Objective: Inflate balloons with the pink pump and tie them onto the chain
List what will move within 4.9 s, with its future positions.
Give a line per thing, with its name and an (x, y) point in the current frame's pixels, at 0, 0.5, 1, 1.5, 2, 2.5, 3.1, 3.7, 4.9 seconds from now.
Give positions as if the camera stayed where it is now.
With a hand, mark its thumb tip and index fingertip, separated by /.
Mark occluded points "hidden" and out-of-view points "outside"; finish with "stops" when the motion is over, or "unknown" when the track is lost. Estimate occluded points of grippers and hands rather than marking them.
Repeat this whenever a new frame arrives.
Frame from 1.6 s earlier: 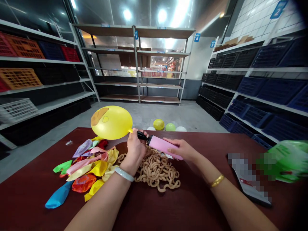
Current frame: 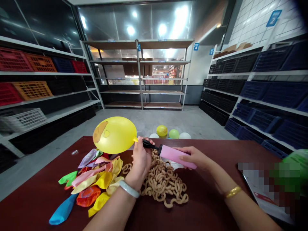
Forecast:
yellow balloon with cartoon print: (115, 135) (96, 135) (117, 136) (88, 138) (102, 133) (106, 137) (87, 133) (116, 134) (111, 116)
pink hand pump: (173, 155) (185, 156) (167, 156) (178, 154) (177, 154) (175, 154) (181, 154) (172, 157) (185, 155)
left hand: (142, 135)/(142, 139) (128, 132)/(129, 135) (139, 135)/(140, 138) (127, 131)/(129, 135) (126, 132)/(128, 134) (135, 135)/(138, 138) (122, 131)/(125, 134) (143, 136)/(144, 140) (134, 137)/(134, 139)
right hand: (178, 158)/(171, 148) (192, 156)/(183, 147) (172, 163)/(167, 146) (180, 158)/(174, 145) (181, 159)/(175, 145) (179, 159)/(174, 146) (186, 157)/(179, 147) (174, 164)/(168, 147) (189, 161)/(183, 155)

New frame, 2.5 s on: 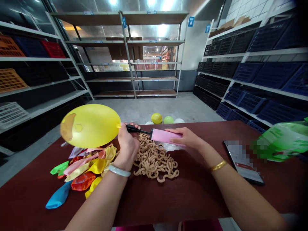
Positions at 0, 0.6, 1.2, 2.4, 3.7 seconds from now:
yellow balloon with cartoon print: (90, 126) (67, 123) (102, 121) (93, 103) (145, 105)
pink hand pump: (164, 136) (170, 136) (161, 139) (174, 137) (183, 162)
left hand: (124, 122)/(127, 125) (109, 119)/(113, 122) (132, 122)/(134, 126) (124, 124)/(124, 126) (143, 123)/(143, 128)
right hand: (170, 141)/(165, 130) (177, 139)/(170, 130) (164, 146)/(159, 132) (179, 142)/(174, 137) (173, 145)/(172, 137)

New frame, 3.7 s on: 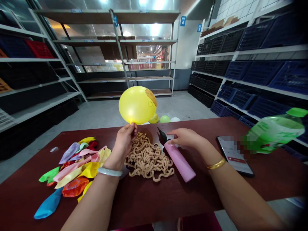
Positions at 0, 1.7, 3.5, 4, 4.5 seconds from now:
yellow balloon with cartoon print: (138, 105) (137, 109) (151, 99) (137, 104) (125, 108)
pink hand pump: (178, 160) (169, 173) stops
beige curved chain link: hidden hidden (128, 123) (120, 126) (113, 128)
left hand: (137, 124)/(136, 128) (133, 125)/(132, 130) (136, 124)/(133, 135) unknown
right hand: (168, 144)/(167, 136) (131, 122)/(134, 125) unknown

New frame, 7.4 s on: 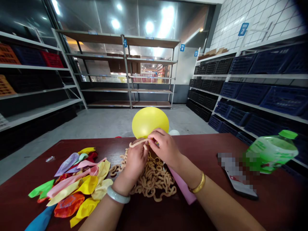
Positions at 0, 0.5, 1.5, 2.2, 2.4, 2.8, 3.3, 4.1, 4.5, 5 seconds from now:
yellow balloon with cartoon print: (150, 123) (151, 124) (155, 127) (152, 129) (156, 130) (155, 126) (160, 131) (161, 128) (155, 122) (152, 125)
beige curved chain link: (138, 142) (142, 143) (149, 145) (148, 159) (147, 143) (146, 147) (146, 152) (147, 153) (148, 147) (147, 141)
left hand: (146, 143)/(149, 147) (149, 144)/(145, 150) (148, 144)/(147, 151) (147, 147)/(148, 150) (146, 143)/(146, 149) (142, 136)/(141, 146) (148, 139)/(147, 146) (149, 144)/(151, 147) (148, 142)/(152, 145) (149, 143)/(153, 143)
right hand: (151, 139)/(148, 141) (148, 144)/(146, 148) (153, 140)/(150, 141) (146, 145)/(138, 147) (152, 137)/(144, 138) (147, 145)/(143, 143) (146, 145)/(143, 146) (148, 143)/(146, 142) (150, 139)/(148, 143) (150, 138)/(147, 139)

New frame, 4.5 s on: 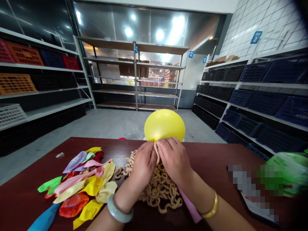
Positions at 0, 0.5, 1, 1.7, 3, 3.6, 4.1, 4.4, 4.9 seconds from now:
yellow balloon with cartoon print: (165, 127) (161, 129) (163, 134) (161, 124) (154, 122) hidden hidden hidden hidden
small yellow balloon: (93, 186) (93, 186) (93, 186) (93, 186) (93, 186) (93, 186) (93, 186) (119, 166) (150, 142)
beige curved chain link: (157, 153) (156, 145) (156, 147) (154, 148) hidden hidden hidden hidden hidden
left hand: (157, 147)/(160, 150) (158, 148)/(161, 148) (157, 147)/(160, 150) (155, 145)/(156, 148) (158, 149)/(158, 151) (144, 142)/(147, 140) (139, 141)/(142, 140) (133, 139)/(137, 137) (141, 137)/(145, 136)

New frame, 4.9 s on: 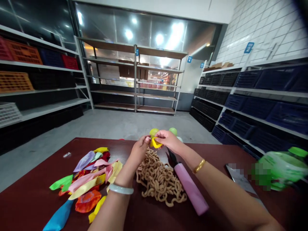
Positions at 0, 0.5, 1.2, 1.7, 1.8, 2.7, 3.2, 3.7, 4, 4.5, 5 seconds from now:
pink hand pump: (188, 185) (188, 185) (188, 185) (189, 186) (191, 184) (181, 171) stops
small yellow balloon: (155, 142) (165, 151) (173, 151) (141, 137) (136, 138) (143, 139) (144, 139) (144, 136) (145, 137) stops
left hand: (149, 138)/(152, 137) (170, 153)/(168, 156) (174, 156)/(173, 163) (146, 138)/(148, 136) (142, 137)/(145, 135) (147, 137)/(150, 138) (155, 138)/(156, 139) (151, 136)/(154, 136) (156, 138)/(156, 139) (154, 137)/(158, 138) (158, 139)/(158, 140)
right hand: (154, 139)/(156, 139) (170, 150)/(168, 151) (182, 141)/(180, 144) (175, 169)/(188, 171) (176, 172)/(186, 171) (169, 165)/(173, 164) (169, 163)/(170, 160) (168, 164)/(169, 162) stops

